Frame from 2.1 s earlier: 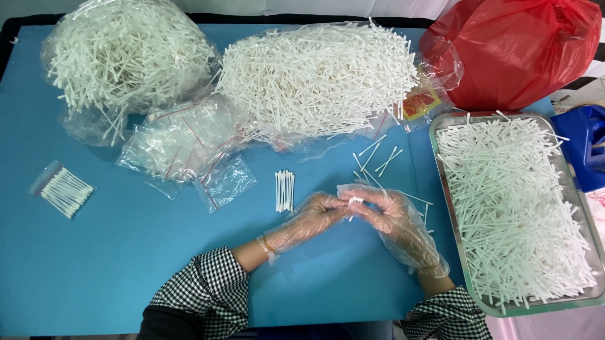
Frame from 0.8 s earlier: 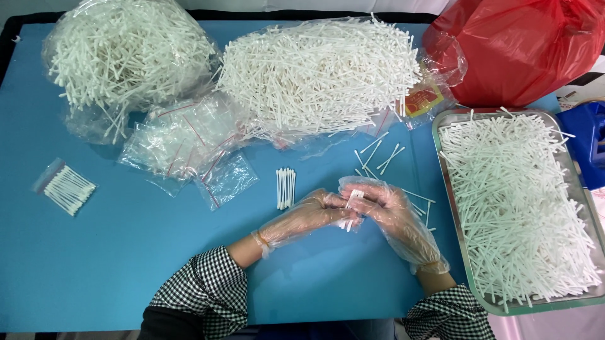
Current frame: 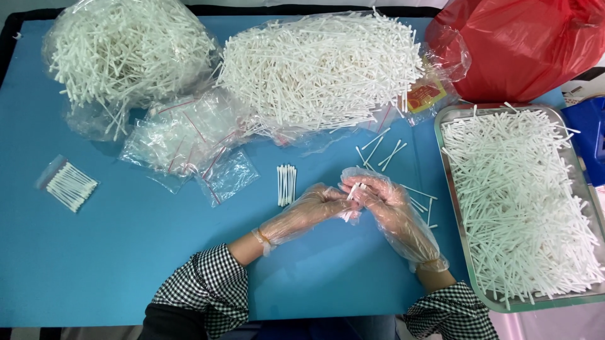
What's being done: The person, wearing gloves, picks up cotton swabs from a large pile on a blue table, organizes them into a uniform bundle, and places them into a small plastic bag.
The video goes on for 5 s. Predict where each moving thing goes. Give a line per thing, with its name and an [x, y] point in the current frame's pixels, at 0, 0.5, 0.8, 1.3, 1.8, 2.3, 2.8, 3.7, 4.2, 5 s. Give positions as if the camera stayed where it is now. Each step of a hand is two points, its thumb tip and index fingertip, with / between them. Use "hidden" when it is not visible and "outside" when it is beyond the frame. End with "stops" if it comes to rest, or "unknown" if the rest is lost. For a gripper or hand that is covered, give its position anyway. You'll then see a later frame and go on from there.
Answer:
small bunch of cotton swabs: [353, 201] [354, 196] [354, 193] [355, 195] [357, 192] [344, 183] [341, 183] [355, 196] [350, 189] [351, 188]
left hand: [363, 204]/[364, 209] [353, 199]/[362, 198] [357, 197]/[365, 196] [359, 201]/[366, 196] [357, 201]/[368, 195] [349, 188]/[358, 186] [347, 185]/[352, 187] [353, 199]/[358, 206] [361, 180]/[370, 182] [349, 190]/[360, 194]
right hand: [353, 193]/[345, 180] [353, 194]/[349, 174] [359, 194]/[359, 175] [361, 189]/[357, 180] [370, 191]/[369, 184] [380, 184]/[388, 178] [345, 206]/[341, 198] [343, 195]/[354, 188] [346, 195]/[355, 186] [351, 195]/[355, 188]

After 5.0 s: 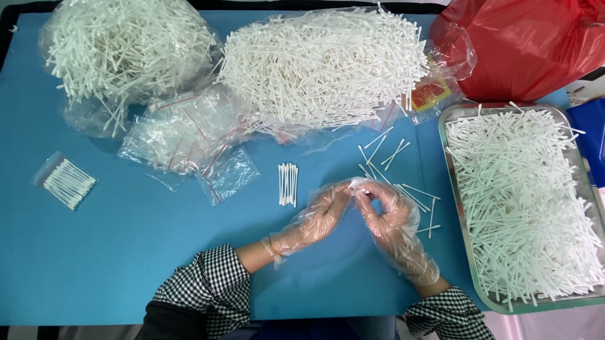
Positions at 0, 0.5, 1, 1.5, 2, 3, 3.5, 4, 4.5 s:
small bunch of cotton swabs: [355, 187] [340, 177] [352, 195] [354, 213] [308, 190] [280, 186] hidden hidden hidden
left hand: [354, 189]/[364, 193] [346, 177]/[356, 182] [352, 197]/[358, 205] [360, 221]/[349, 231] [289, 197]/[287, 174] [278, 215]/[268, 177] [337, 201]/[347, 177] [372, 169]/[375, 170] [368, 178]/[366, 180]
right hand: [355, 194]/[359, 187] [344, 207]/[344, 191] [348, 206]/[350, 181] [354, 205]/[345, 190] [309, 177]/[306, 165] [293, 199]/[289, 160] [378, 184]/[393, 156] [380, 191]/[385, 178] [374, 187]/[379, 184]

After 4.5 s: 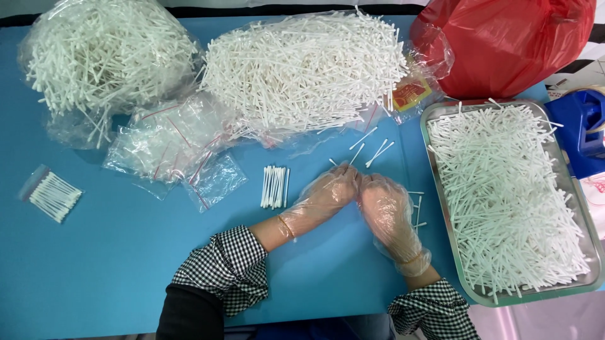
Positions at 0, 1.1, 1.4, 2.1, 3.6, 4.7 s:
few loose cotton swabs: hidden [355, 179] [353, 185] [331, 168] [348, 189] [281, 193]
left hand: [354, 180]/[352, 182] [351, 188]/[356, 199] [344, 182]/[352, 192] [335, 176]/[345, 181] [348, 199]/[355, 201] [268, 213]/[256, 179]
right hand: [361, 189]/[366, 186] [350, 196]/[351, 158] [342, 193]/[340, 173] [355, 185]/[348, 175] [348, 201]/[340, 183] [281, 175]/[281, 164]

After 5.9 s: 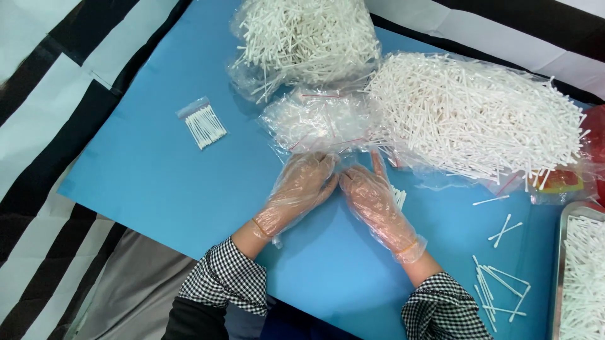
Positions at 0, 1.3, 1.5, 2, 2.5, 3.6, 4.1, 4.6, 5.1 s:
small clear zip bag: [334, 171] [371, 209] [373, 215] [381, 212] [355, 200] [347, 203] stops
left hand: [341, 176]/[334, 163] [385, 227]/[376, 181] [388, 241]/[375, 188] [387, 251]/[387, 191] [377, 221]/[375, 186] [397, 234]/[387, 229] [409, 227]/[399, 226] [373, 237]/[395, 245] [385, 237]/[407, 208]
right hand: [350, 187]/[344, 179] [393, 211]/[389, 195] [381, 223]/[378, 203] [389, 219]/[389, 193] [420, 208]/[393, 181] [397, 222]/[395, 231] [398, 228]/[399, 232] [383, 259]/[394, 217] [387, 219]/[383, 201]

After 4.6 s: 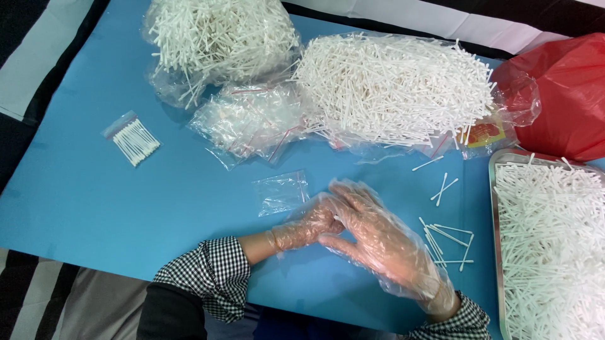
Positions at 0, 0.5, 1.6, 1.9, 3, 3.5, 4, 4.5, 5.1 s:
aligned bundle of cotton swabs: hidden hidden [349, 175] [356, 173] [336, 186] [333, 189] [342, 186] [335, 187] [333, 189]
small clear zip bag: [282, 192] [282, 192] [288, 195] [308, 199] [319, 188] [322, 190] [336, 187] [333, 184] [333, 192]
left hand: [326, 221]/[346, 224] [335, 219]/[347, 187] [314, 214]/[296, 171] [332, 226]/[309, 175] [328, 205]/[320, 170] [336, 202]/[327, 176] [343, 192]/[341, 176] [349, 204]/[329, 165] [337, 187]/[346, 184]
right hand: [323, 239]/[324, 196] [318, 200]/[314, 184] [357, 192]/[353, 183] [361, 191]/[357, 182] [349, 194]/[353, 186] [335, 202]/[334, 161] [333, 196]/[352, 165] [349, 188]/[346, 175] [342, 189]/[343, 180]

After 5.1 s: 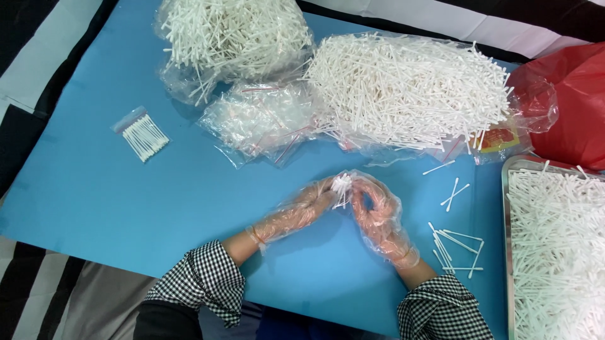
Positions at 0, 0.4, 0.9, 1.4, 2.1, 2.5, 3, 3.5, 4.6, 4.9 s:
aligned bundle of cotton swabs: [341, 188] [341, 188] [343, 188] [345, 197] [337, 201] [344, 194] [348, 199] [349, 197] [344, 202] [337, 196]
left hand: [346, 187]/[353, 183] [346, 192]/[345, 192] [346, 183]/[345, 197] [350, 211]/[351, 203] [347, 213]/[349, 214] [347, 200]/[349, 208] [348, 196]/[355, 196] [344, 199]/[346, 196] [339, 192]/[345, 198] [348, 204]/[351, 198]
right hand: [350, 188]/[351, 179] [342, 194]/[347, 178] [341, 194]/[350, 181] [338, 194]/[345, 181] [342, 201]/[341, 194] [351, 193]/[352, 182] [351, 196]/[347, 182] [345, 196]/[348, 175] [344, 198]/[345, 185] [352, 191]/[352, 185]

